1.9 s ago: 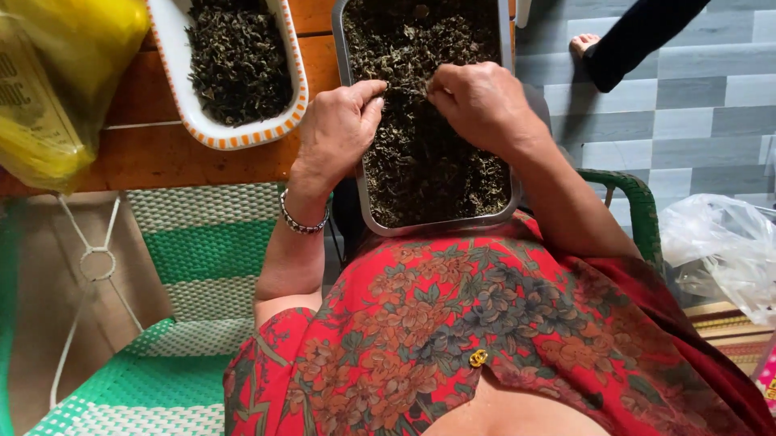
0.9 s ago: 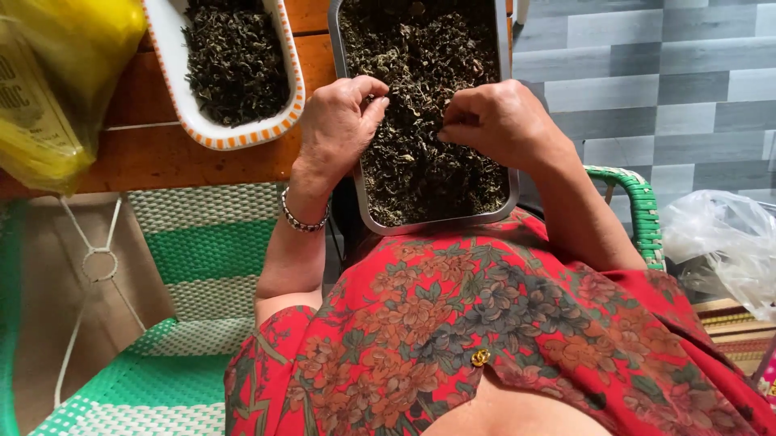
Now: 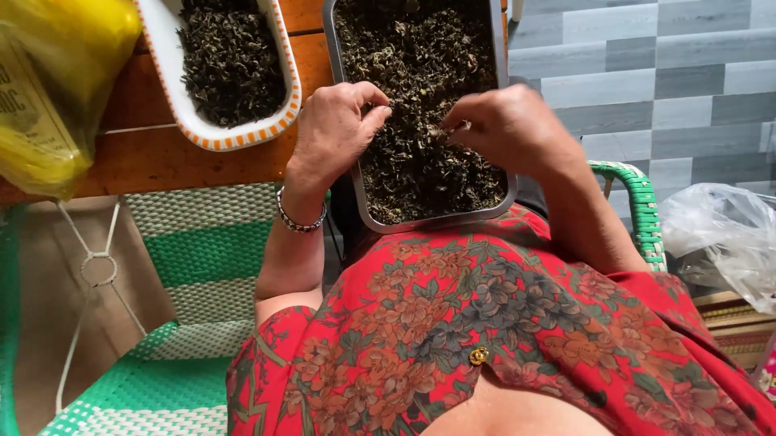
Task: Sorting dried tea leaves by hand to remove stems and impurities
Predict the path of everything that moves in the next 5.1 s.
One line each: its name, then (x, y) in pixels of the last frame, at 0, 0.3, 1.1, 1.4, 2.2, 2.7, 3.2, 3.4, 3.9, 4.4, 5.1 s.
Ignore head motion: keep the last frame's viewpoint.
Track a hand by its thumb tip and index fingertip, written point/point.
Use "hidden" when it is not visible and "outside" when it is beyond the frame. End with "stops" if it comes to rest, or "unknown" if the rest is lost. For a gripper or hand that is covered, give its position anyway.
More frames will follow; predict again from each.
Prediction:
left hand: (390, 107)/(388, 108) (391, 109)/(389, 109) (388, 109)/(384, 103) (389, 109)/(386, 106) (392, 117)/(389, 94) (381, 118)/(384, 108) (383, 122)/(376, 109) (388, 120)/(385, 121) (394, 124)/(387, 99) (381, 124)/(365, 113) (381, 125)/(374, 108)
right hand: (452, 137)/(446, 128) (482, 78)/(480, 54) (480, 92)/(476, 88) (477, 92)/(472, 91) (435, 98)/(422, 78) (441, 169)/(428, 158) (448, 106)/(434, 64) (466, 96)/(463, 93) (438, 67)/(438, 59) (418, 57)/(410, 34) (396, 101)/(406, 99)

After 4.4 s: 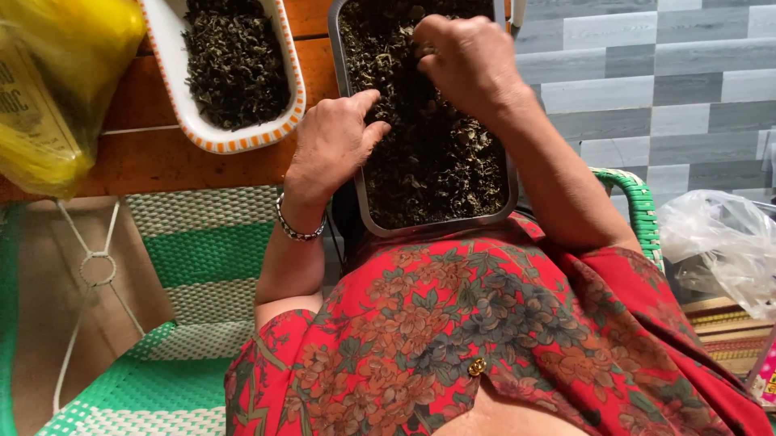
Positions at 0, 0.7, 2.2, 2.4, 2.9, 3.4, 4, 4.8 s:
small bunch of dried tea leaves: hidden hidden hidden hidden hidden (356, 114) (372, 93) (364, 100)
left hand: (386, 126)/(371, 114) (387, 127)/(380, 109) (403, 117)/(402, 107) (408, 116)/(397, 109) (378, 86)/(379, 88) (357, 103)/(364, 88) (381, 98)/(376, 80) (412, 102)/(409, 96)
right hand: (425, 59)/(417, 36) (402, 103)/(412, 101) (442, 89)/(442, 108) (438, 97)/(448, 109) (453, 95)/(447, 96) (460, 106)/(449, 98) (487, 74)/(462, 103) (488, 77)/(462, 104)

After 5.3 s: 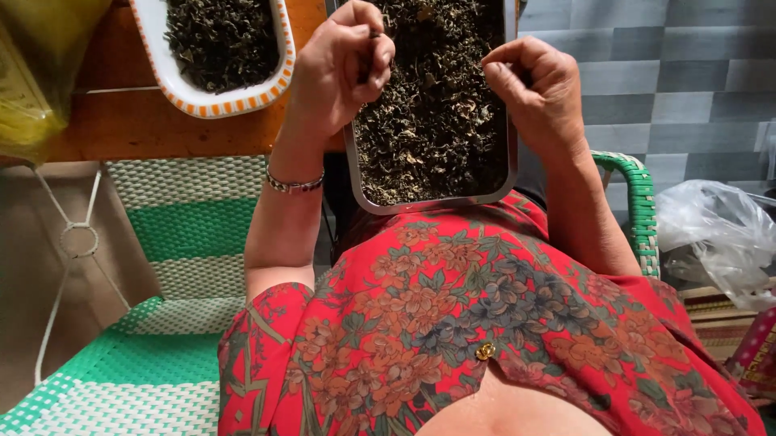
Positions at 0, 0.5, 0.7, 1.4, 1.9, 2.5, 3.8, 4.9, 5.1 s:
left hand: (365, 35)/(377, 29) (430, 57)/(423, 46) (449, 78)/(436, 28) (412, 69)/(412, 59) (404, 44)/(392, 53) (389, 44)/(375, 49) (406, 50)/(413, 48) (433, 67)/(433, 56) (435, 74)/(435, 61)
right hand: (488, 65)/(485, 70) (478, 72)/(477, 72) (488, 70)/(486, 72) (483, 74)/(483, 76) (482, 43)/(476, 41) (475, 78)/(477, 85) (498, 69)/(482, 68) (471, 62)/(472, 66) (474, 70)/(474, 67)

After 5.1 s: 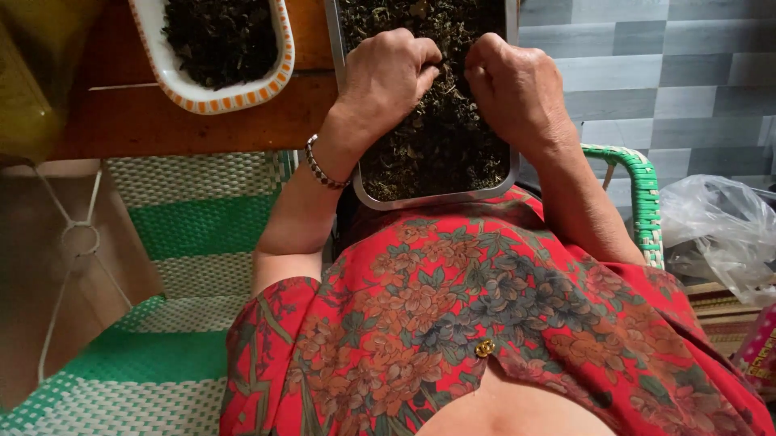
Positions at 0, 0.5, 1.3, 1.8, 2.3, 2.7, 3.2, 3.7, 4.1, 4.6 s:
small bunch of dried tea leaves: hidden hidden hidden (404, 94) (389, 77) (365, 69) (368, 67) (370, 65) (373, 63) hidden
left hand: (439, 71)/(438, 58) (438, 64)/(425, 65) (413, 54)/(412, 59) (419, 77)/(436, 66) (408, 54)/(413, 48) (374, 17)/(402, 34) (428, 58)/(428, 49) (444, 56)/(440, 46) (418, 58)/(419, 45) (377, 23)/(376, 28)
right hand: (478, 66)/(478, 64) (478, 73)/(477, 66) (478, 78)/(474, 70) (436, 80)/(416, 43) (461, 134)/(461, 136) (472, 74)/(463, 58) (490, 76)/(484, 78) (492, 80)/(486, 80) (492, 81)/(486, 85) (433, 63)/(420, 27)

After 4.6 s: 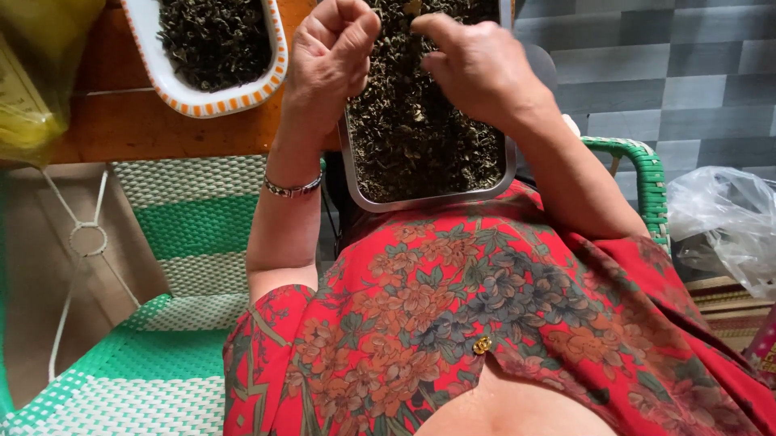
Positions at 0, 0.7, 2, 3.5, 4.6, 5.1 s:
left hand: (372, 18)/(371, 23) (352, 7)/(377, 14) (365, 11)/(384, 14) outside (373, 45)/(365, 16) unknown
right hand: (431, 58)/(418, 21) (451, 71)/(449, 71) (451, 50)/(443, 60) (413, 34)/(423, 38) unknown

